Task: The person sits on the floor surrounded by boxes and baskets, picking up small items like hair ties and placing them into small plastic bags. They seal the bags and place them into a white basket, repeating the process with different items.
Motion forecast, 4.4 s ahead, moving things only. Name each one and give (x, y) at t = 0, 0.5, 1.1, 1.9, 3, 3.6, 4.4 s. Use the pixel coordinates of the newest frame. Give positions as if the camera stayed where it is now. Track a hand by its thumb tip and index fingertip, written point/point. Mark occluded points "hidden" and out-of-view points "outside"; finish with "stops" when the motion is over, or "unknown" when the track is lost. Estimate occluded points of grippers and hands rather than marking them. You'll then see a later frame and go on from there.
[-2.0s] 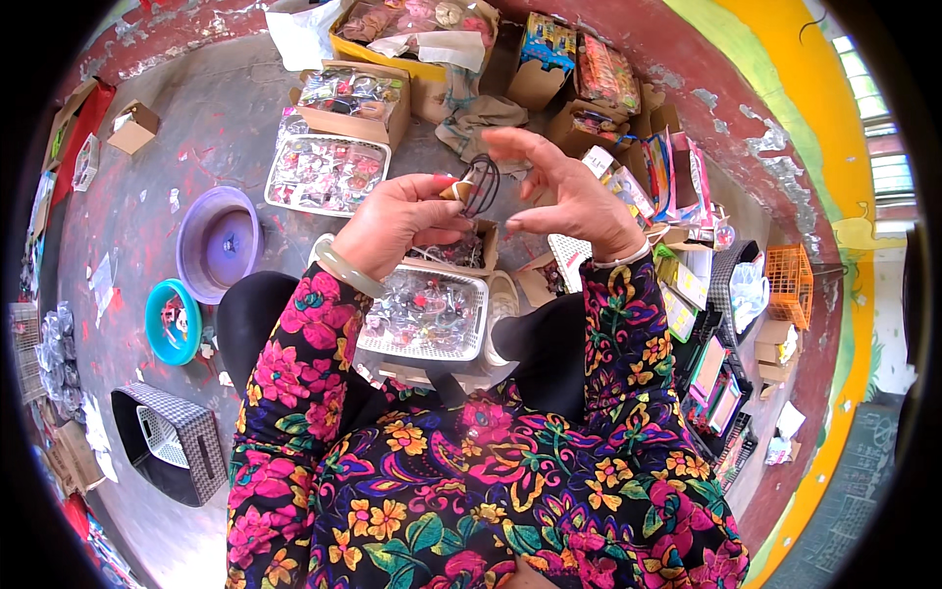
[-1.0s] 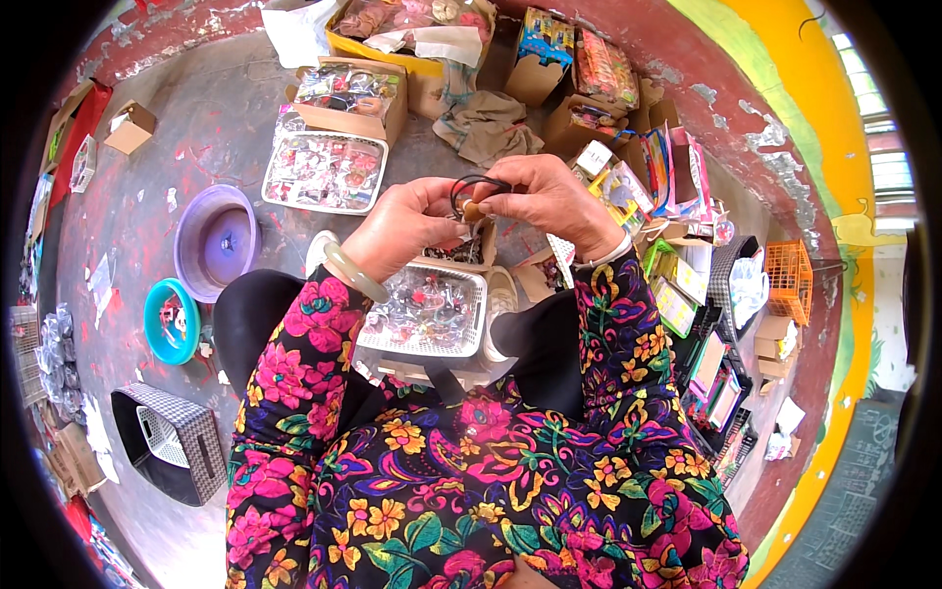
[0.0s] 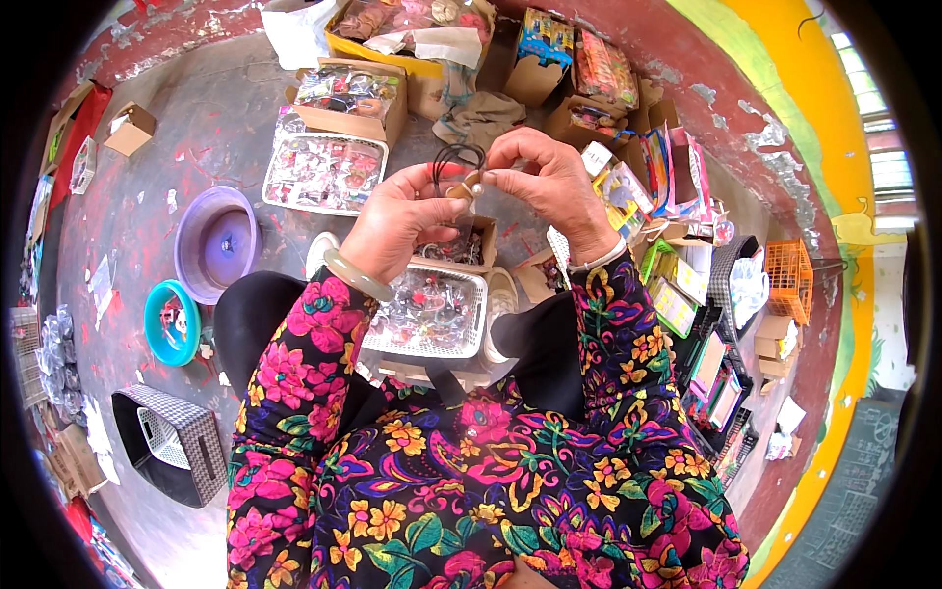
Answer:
black hair tie with gold charm: (459, 171) (455, 165) (453, 174) (453, 185) (497, 187) (481, 219) (459, 176)
small clear plastic bag: hidden hidden hidden hidden hidden (481, 214) (454, 167)
left hand: (459, 202)/(463, 172) (457, 195)/(460, 167) (459, 197)/(462, 165) (460, 197)/(458, 160) (440, 196)/(447, 159) (445, 222)/(473, 167) (445, 180)/(462, 172)
right hand: (490, 179)/(491, 166) (484, 185)/(480, 175) (482, 190)/(473, 184) (483, 178)/(480, 170) (506, 167)/(505, 170) (503, 163)/(500, 172) (486, 162)/(485, 169)

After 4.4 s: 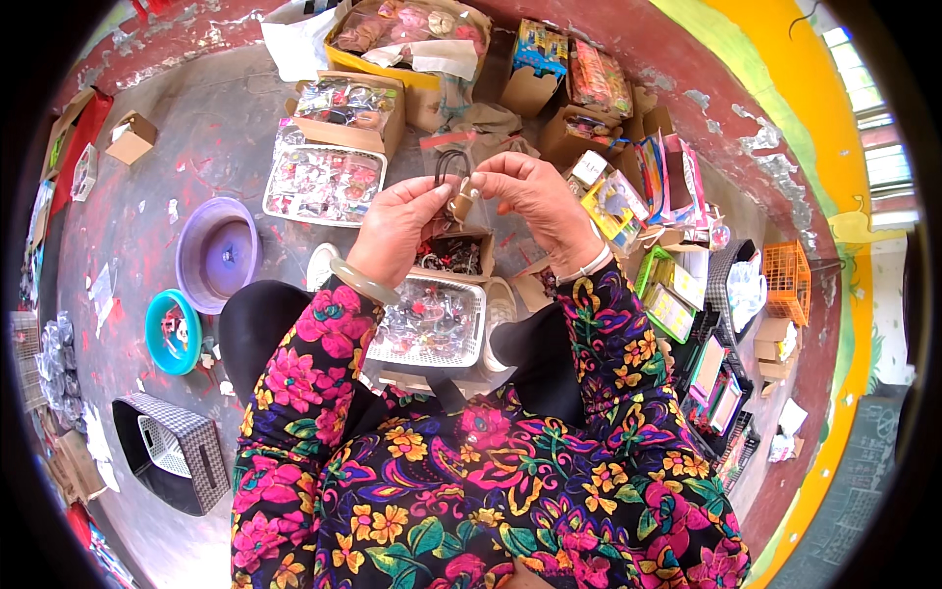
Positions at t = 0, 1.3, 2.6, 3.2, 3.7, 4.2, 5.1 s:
black hair tie with gold charm: (455, 186) (458, 178) (466, 180) (459, 187) (459, 206) (454, 200) (424, 173)
small clear plastic bag: (450, 177) (459, 171) (472, 171) (464, 177) (461, 194) (454, 191) (420, 165)
left hand: (441, 189)/(458, 182) (437, 182)/(455, 180) (462, 200)/(468, 190) (455, 201)/(464, 196) (444, 183)/(455, 177) (429, 176)/(445, 176) (383, 157)/(403, 153)
right hand: (481, 171)/(480, 178) (482, 164)/(465, 168) (499, 151)/(476, 160) (486, 162)/(471, 157) (475, 176)/(466, 169) (477, 172)/(469, 171) (456, 189)/(455, 194)

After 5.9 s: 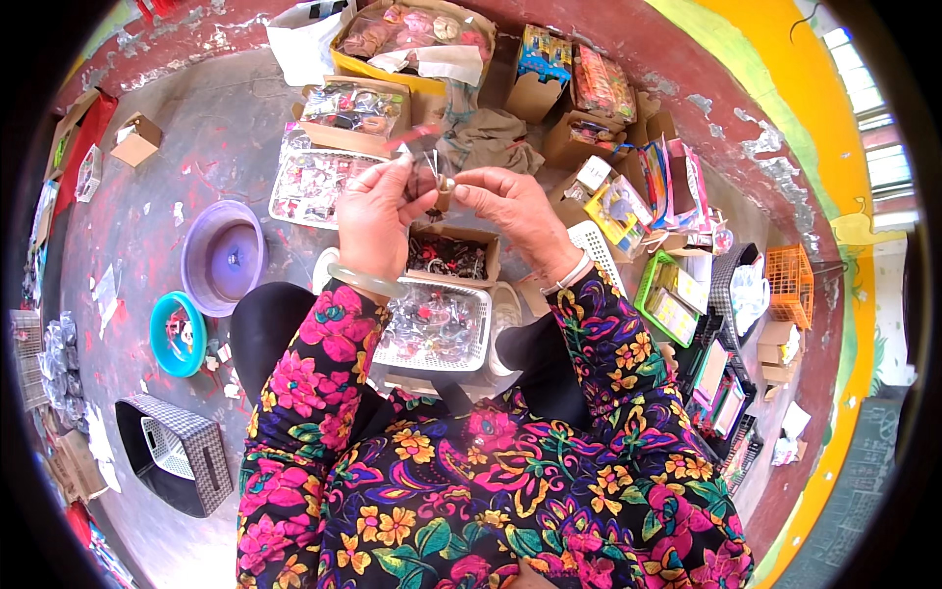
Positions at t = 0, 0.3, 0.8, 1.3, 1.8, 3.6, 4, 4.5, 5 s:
black hair tie with gold charm: (430, 183) (454, 201) (463, 199) (458, 203) (459, 203) hidden hidden hidden hidden
small clear plastic bag: (427, 171) (454, 192) (462, 195) (459, 197) (459, 197) hidden hidden hidden hidden
left hand: (399, 161)/(415, 163) (439, 178)/(453, 179) (441, 180)/(457, 177) (430, 177)/(448, 170) (430, 176)/(447, 170) (455, 206)/(463, 201) (456, 209)/(464, 201) (456, 217)/(465, 211) (457, 218)/(464, 213)
right hand: (462, 191)/(456, 189) (475, 179)/(466, 177) (484, 175)/(481, 165) (484, 177)/(480, 153) (489, 173)/(484, 148) (472, 207)/(473, 200) (468, 209)/(473, 203) (471, 218)/(474, 209) (474, 217)/(474, 208)

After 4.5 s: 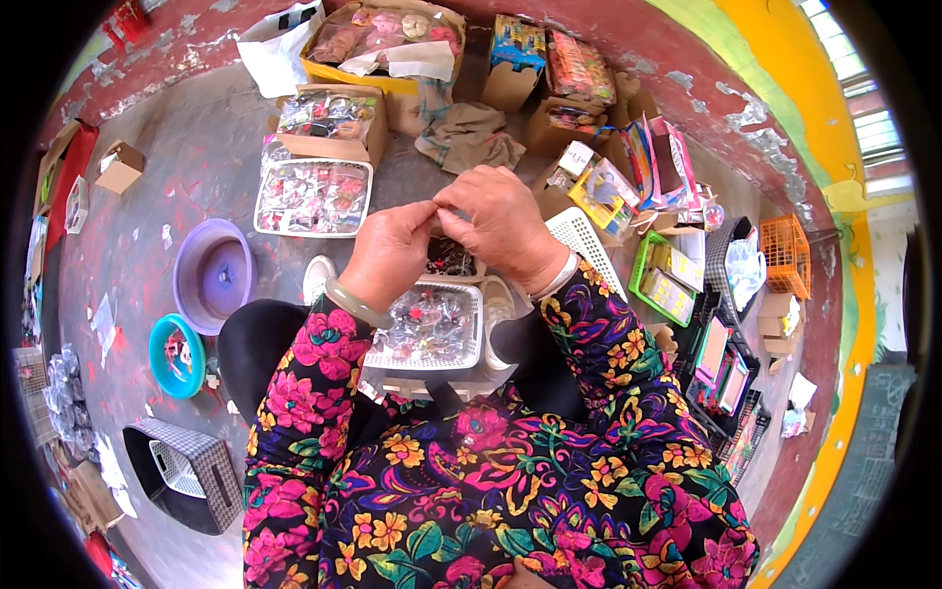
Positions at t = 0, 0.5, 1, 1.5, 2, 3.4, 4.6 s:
left hand: (432, 216)/(441, 209) (432, 218)/(440, 212) (431, 217)/(438, 204) (435, 214)/(443, 204) (438, 204)/(446, 191) (458, 210)/(471, 205) (452, 218)/(463, 214)
right hand: (446, 216)/(448, 207) (449, 215)/(448, 206) (451, 208)/(449, 206) (449, 210)/(451, 207) (460, 196)/(459, 192) (640, 384)/(639, 383) (595, 402)/(596, 404)

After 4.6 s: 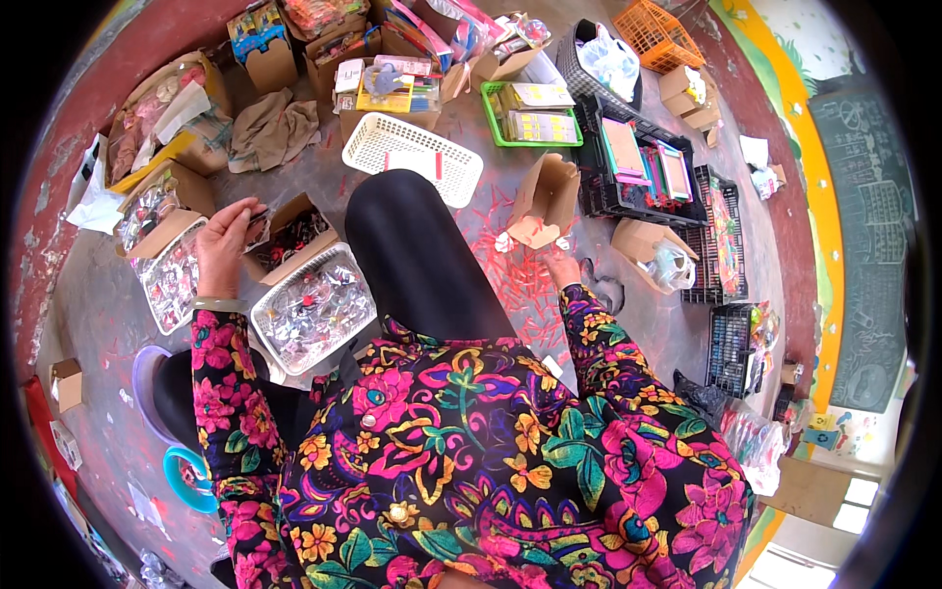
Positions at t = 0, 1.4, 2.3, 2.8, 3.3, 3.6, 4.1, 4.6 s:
black hair tie with gold charm: (256, 230) (212, 221) (222, 234) (221, 232) (206, 224) stops
small clear plastic bag: (258, 230) (212, 221) (224, 236) (223, 235) (209, 223) stops
left hand: (243, 210)/(253, 200) (191, 226)/(196, 211) (189, 231)/(203, 214) (182, 227)/(198, 211) (184, 227)/(193, 215) (197, 222)/(203, 210) (194, 224)/(204, 212) (179, 226)/(191, 213)
right hand: (541, 262)/(545, 264) (212, 193)/(207, 196) (224, 200)/(210, 203) (229, 197)/(211, 206) (216, 183)/(205, 176) (213, 206)/(209, 203) (219, 200)/(217, 199) (226, 179)/(226, 178)

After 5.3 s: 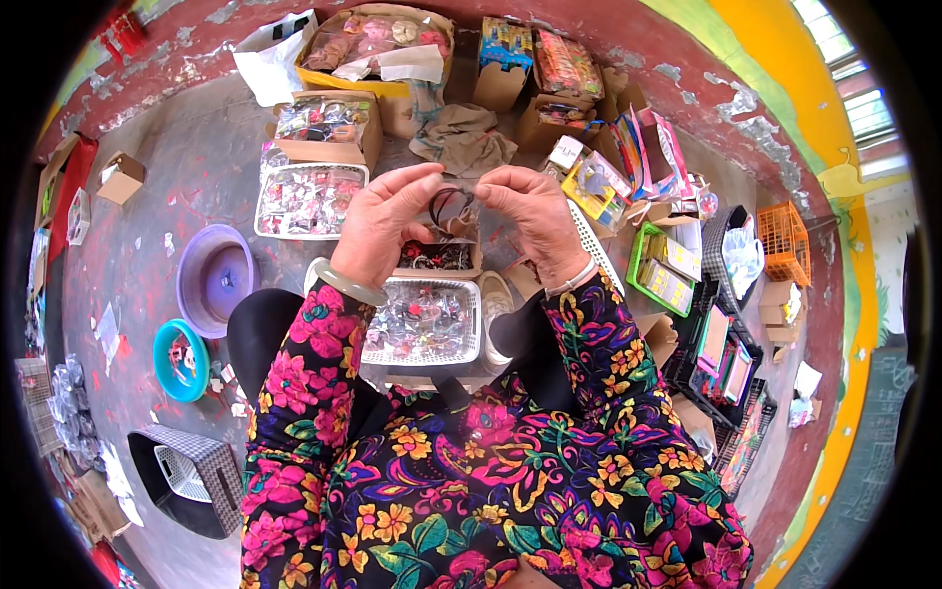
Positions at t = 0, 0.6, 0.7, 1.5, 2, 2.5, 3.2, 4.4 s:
black hair tie with gold charm: (453, 214) (454, 227) (454, 227) (441, 199) (451, 225) (450, 222) (422, 181) (466, 197)
small clear plastic bag: (455, 212) (454, 227) (454, 227) (447, 202) (451, 225) (450, 224) (421, 174) (465, 195)
left hand: (429, 182)/(441, 175) (445, 200)/(457, 202) (441, 201)/(455, 203) (414, 177)/(430, 178) (443, 207)/(447, 207) (432, 191)/(445, 198) (383, 168)/(396, 165) (338, 146)/(363, 150)
right hand: (482, 191)/(476, 190) (478, 194)/(474, 196) (479, 193)/(473, 194) (488, 179)/(480, 178) (463, 216)/(463, 205) (475, 202)/(476, 201) (446, 196)/(441, 194) (489, 200)/(489, 189)

